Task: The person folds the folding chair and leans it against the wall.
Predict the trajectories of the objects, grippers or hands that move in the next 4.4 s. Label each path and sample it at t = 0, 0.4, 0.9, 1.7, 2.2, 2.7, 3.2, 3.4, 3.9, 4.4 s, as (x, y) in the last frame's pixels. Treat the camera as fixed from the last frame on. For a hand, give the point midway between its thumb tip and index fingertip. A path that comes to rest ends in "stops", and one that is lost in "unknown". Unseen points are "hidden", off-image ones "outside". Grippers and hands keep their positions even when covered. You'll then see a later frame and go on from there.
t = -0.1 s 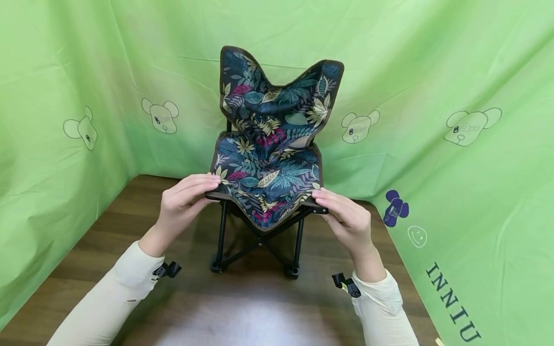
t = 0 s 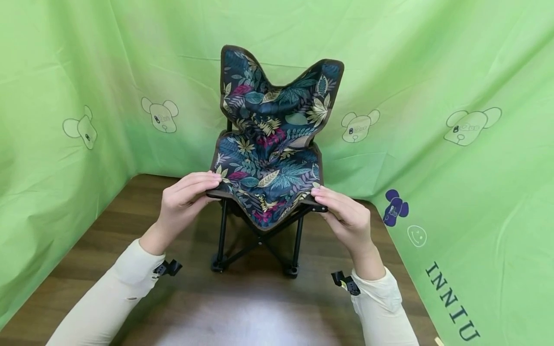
left hand: (232, 191) (229, 189) (227, 186) (230, 181) (230, 175) (234, 171) (240, 168) (243, 166) (254, 163) (259, 160)
right hand: (332, 204) (325, 203) (318, 202) (317, 195) (310, 190) (308, 185) (308, 181) (308, 178) (309, 174) (305, 170)

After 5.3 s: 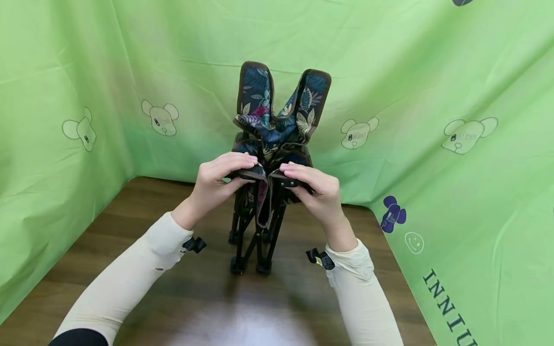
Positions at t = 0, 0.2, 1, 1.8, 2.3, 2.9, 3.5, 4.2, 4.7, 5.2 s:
left hand: (268, 172) (269, 172) (266, 174) (251, 171) (232, 186) (231, 209) (242, 225) (252, 231) stops
right hand: (300, 179) (299, 178) (301, 180) (319, 181) (341, 189) (333, 206) (316, 219) (301, 228) (295, 232) (293, 233)

